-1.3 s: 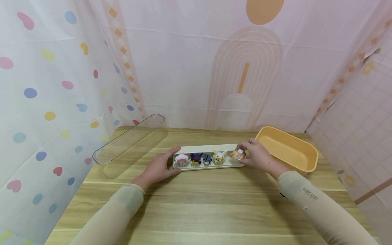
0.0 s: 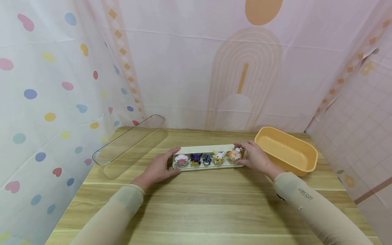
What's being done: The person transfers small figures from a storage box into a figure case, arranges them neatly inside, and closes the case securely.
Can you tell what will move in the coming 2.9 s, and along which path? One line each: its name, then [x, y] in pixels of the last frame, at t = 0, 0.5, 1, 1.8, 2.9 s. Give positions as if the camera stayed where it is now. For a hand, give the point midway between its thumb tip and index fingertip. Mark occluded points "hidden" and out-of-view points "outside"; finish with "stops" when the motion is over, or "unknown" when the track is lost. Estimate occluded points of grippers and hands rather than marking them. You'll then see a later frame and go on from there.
clear plastic case lid: [132, 145] [132, 145] [132, 142] [154, 126] [218, 136]
left hand: [172, 158] [169, 157] [118, 142] [128, 141] [179, 138]
right hand: [225, 153] [227, 152] [232, 146] [237, 139] [234, 133]

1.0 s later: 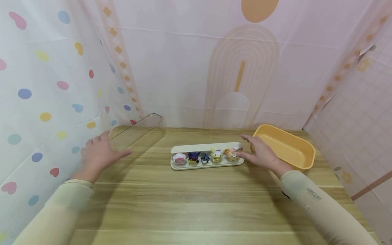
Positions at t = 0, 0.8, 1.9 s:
clear plastic case lid: [130, 142] [152, 125] [215, 135]
left hand: [115, 142] [125, 141] [177, 137]
right hand: [230, 145] [234, 137] [232, 131]

